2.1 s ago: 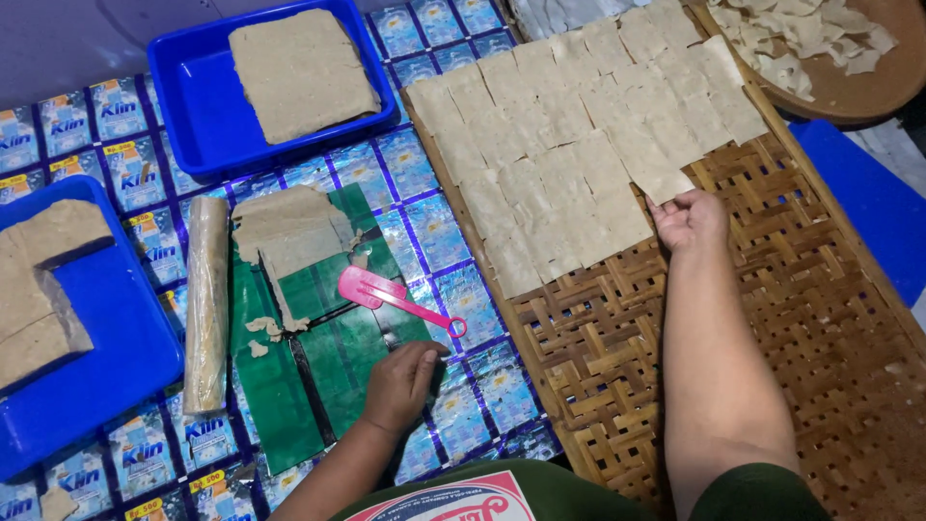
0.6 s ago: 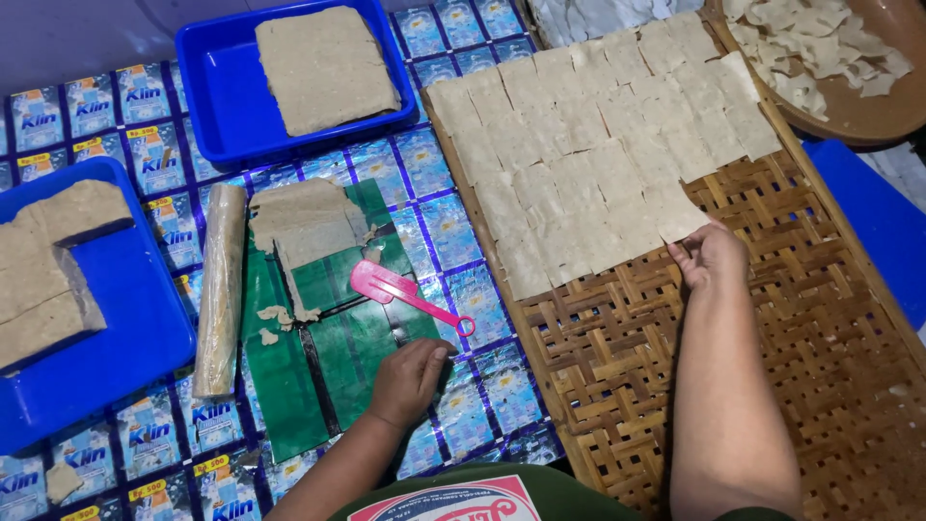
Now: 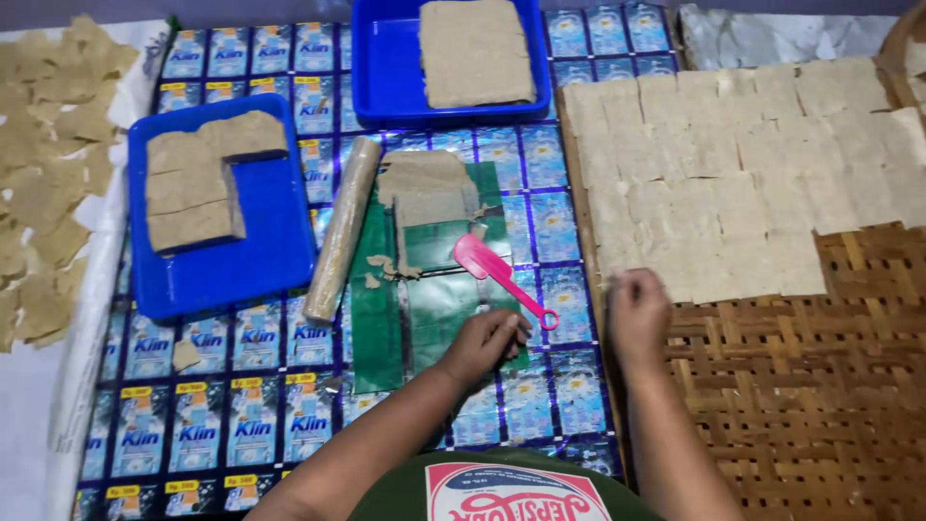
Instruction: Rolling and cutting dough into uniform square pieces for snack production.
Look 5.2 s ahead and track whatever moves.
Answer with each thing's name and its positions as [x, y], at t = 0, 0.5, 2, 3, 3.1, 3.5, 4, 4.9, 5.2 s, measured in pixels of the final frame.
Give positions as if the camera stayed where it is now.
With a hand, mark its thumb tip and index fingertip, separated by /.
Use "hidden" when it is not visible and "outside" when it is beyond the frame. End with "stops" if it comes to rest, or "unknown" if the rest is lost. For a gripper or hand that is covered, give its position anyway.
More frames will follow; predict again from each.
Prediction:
plastic-wrapped rolling pin: [343, 229] [343, 229] [343, 229] [343, 229] [343, 229] [343, 229] [343, 229] [393, 233] [402, 210]
pink plastic spatula: [498, 275] [474, 264] [456, 219] [413, 149] [414, 143] [401, 145] [420, 149] [380, 131] [380, 131]
ragged sheet of dough: [427, 188] [427, 188] [427, 188] [406, 193] [403, 189] [385, 190] [391, 202] [342, 181] [342, 181]
left hand: [512, 318]/[527, 330] [383, 326]/[368, 296] [375, 328]/[343, 287] [377, 193]/[374, 155] [378, 190]/[371, 154] [369, 210]/[366, 176] [371, 202]/[356, 154] [395, 237]/[394, 193] [352, 156]/[331, 133]
right hand: [622, 278]/[617, 281] [499, 283]/[483, 261] [477, 233]/[481, 236] [427, 189]/[435, 160] [420, 191]/[426, 161] [427, 198]/[429, 165] [434, 189]/[449, 169] [427, 181]/[449, 187] [436, 168]/[448, 174]

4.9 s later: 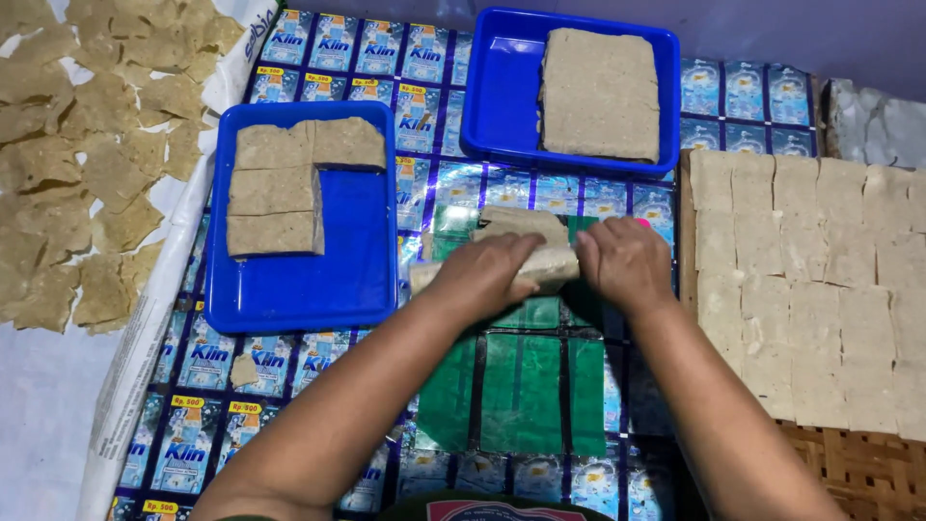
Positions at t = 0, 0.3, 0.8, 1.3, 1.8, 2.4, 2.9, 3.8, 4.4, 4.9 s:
plastic-wrapped rolling pin: [509, 271] [516, 238] [518, 258] [516, 266] [508, 283] [509, 320] [527, 243] [522, 245] [521, 293] [514, 376]
left hand: [529, 290]/[536, 241] [497, 192]/[473, 159] [475, 218]/[472, 177] [476, 246]/[475, 203] [472, 264]/[465, 221] [472, 331]/[467, 289] [488, 260]/[484, 216] [489, 243]/[482, 229] [483, 298]/[485, 260] [499, 352]/[508, 309]
right hand: [578, 236]/[595, 243] [571, 211]/[579, 217] [573, 238]/[575, 201] [560, 274]/[578, 236] [543, 262]/[560, 230] [542, 340]/[571, 294] [569, 258]/[580, 227] [560, 231]/[570, 228] [549, 306]/[575, 264] [549, 432]/[569, 380]

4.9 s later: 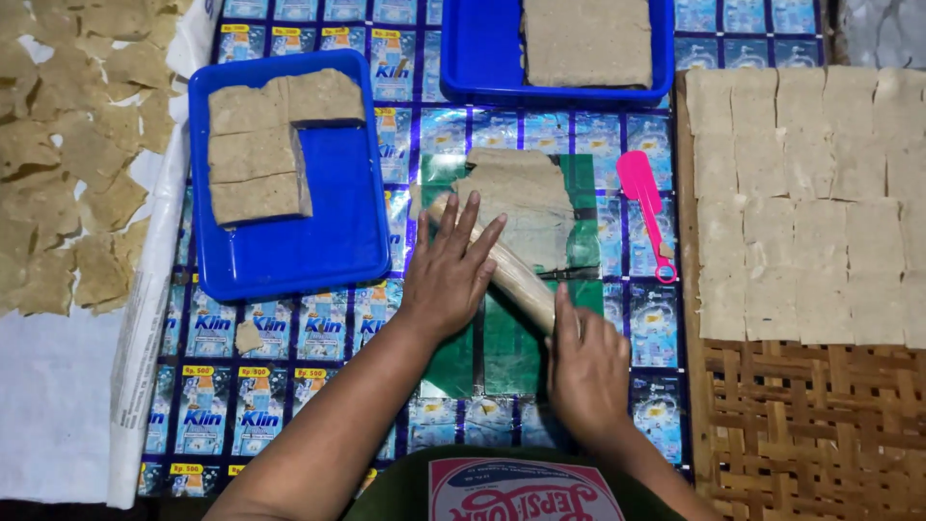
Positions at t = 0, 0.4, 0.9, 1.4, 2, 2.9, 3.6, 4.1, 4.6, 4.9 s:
plastic-wrapped rolling pin: [506, 272] [527, 323] [535, 339] [581, 306] [513, 251] [512, 230] [513, 227] [519, 183] [519, 229] [469, 178]
pink plastic spatula: [647, 207] [647, 207] [647, 207] [647, 207] [647, 207] [647, 207] [647, 207] [647, 207] [660, 189] [656, 200]
left hand: [495, 261]/[501, 216] [541, 283]/[553, 236] [532, 298]/[534, 252] [629, 250]/[618, 210] [468, 253]/[463, 217] [472, 215]/[456, 174] [476, 216]/[459, 174] [474, 105]/[447, 73] [476, 263]/[464, 216] [457, 261]/[422, 210]
right hand: [551, 339]/[568, 285] [547, 399]/[567, 356] [548, 414]/[573, 366] [605, 375]/[629, 346] [549, 258]/[560, 214] [547, 220]/[568, 173] [550, 221]/[575, 175] [567, 108]/[584, 73] [665, 225]/[673, 201] [664, 231]/[664, 231]

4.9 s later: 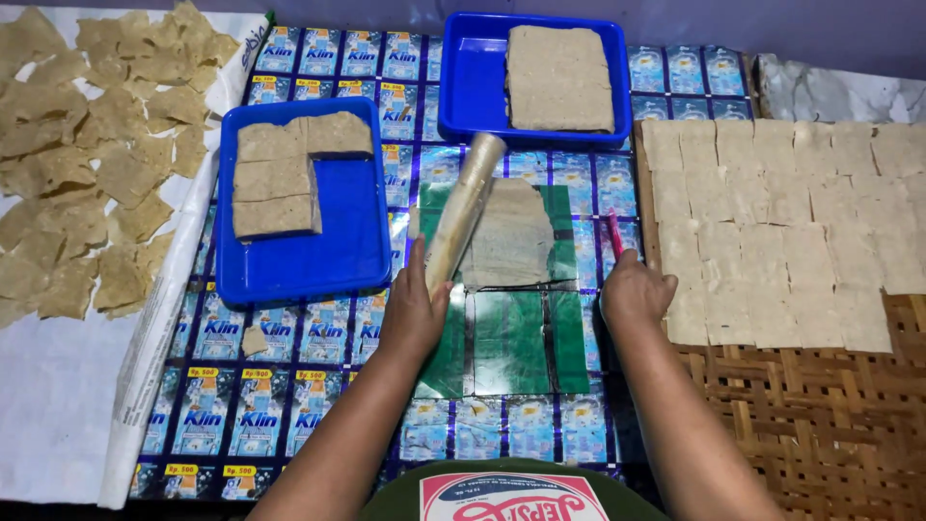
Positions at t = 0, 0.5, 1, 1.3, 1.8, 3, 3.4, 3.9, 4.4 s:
plastic-wrapped rolling pin: [460, 217] [428, 230] stops
pink plastic spatula: [616, 243] [557, 308] [559, 290] [557, 274] [551, 238] [478, 281] [477, 247] [578, 237] [603, 238]
left hand: [449, 286]/[421, 239] [442, 301]/[444, 274] [442, 305]/[443, 275] stops
right hand: [624, 269]/[625, 270] [560, 327]/[566, 318] [562, 310]/[565, 297] [562, 296]/[565, 283] [556, 259]/[560, 254] [491, 310]/[500, 299] [491, 277]/[500, 265] [597, 262]/[597, 252] [613, 242]/[615, 243]

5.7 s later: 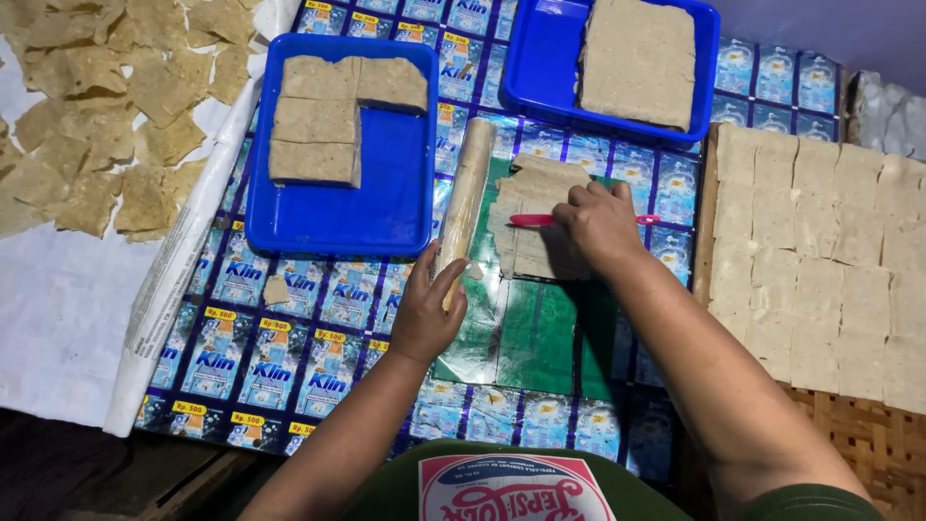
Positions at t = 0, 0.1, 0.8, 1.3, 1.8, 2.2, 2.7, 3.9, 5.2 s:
pink plastic spatula: [561, 220] [560, 219] [630, 277] [598, 272] [561, 273] [639, 305] [625, 248] [591, 327] [626, 307]
left hand: [459, 286]/[468, 259] [459, 287]/[468, 258] [462, 287]/[471, 258] [462, 285]/[470, 259] [461, 286]/[470, 257] [461, 286]/[469, 257] [461, 288]/[470, 260] [461, 286]/[469, 259] [504, 285]/[509, 262]
right hand: [557, 217]/[564, 222] [557, 217]/[562, 221] [635, 278]/[636, 283] [600, 277]/[602, 277] [562, 277]/[564, 276] [636, 316]/[625, 291] [621, 250]/[612, 245] [590, 324]/[585, 337] [639, 333]/[625, 303]

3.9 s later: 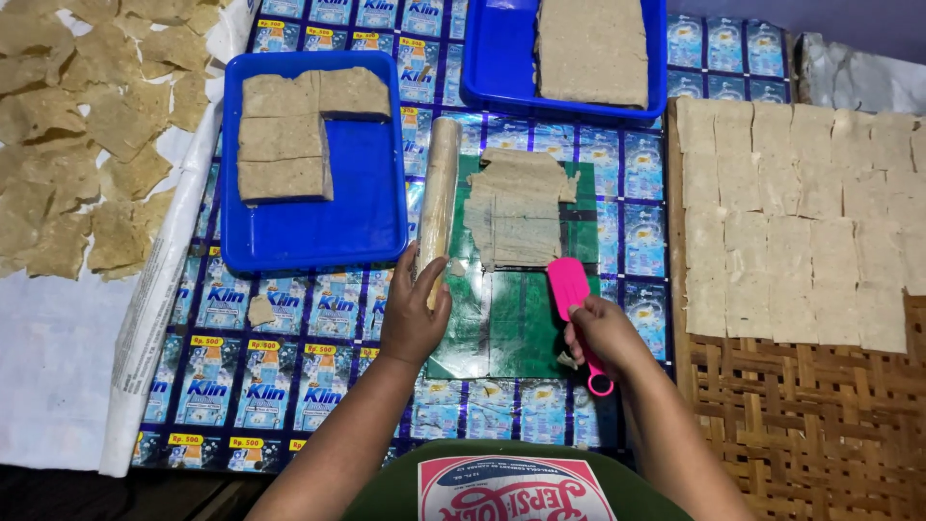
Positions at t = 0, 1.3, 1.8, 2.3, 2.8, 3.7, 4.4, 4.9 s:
pink plastic spatula: [576, 311] [607, 288] [588, 253] [579, 274] [587, 277] stops
thin dough square: [525, 242] [525, 242] [541, 232] [497, 237] [497, 224] [767, 365] outside outside
left hand: [442, 285]/[447, 257] [483, 278]/[486, 256] [545, 251]/[537, 230] [487, 226]/[486, 221] [496, 232]/[498, 222] [642, 356]/[653, 335] [665, 364]/[679, 346] [668, 366]/[684, 348]
right hand: [573, 308]/[570, 321] [621, 311]/[604, 284] [593, 260]/[581, 256] [575, 293]/[583, 259] [531, 227]/[494, 228] [795, 383]/[795, 369] outside outside

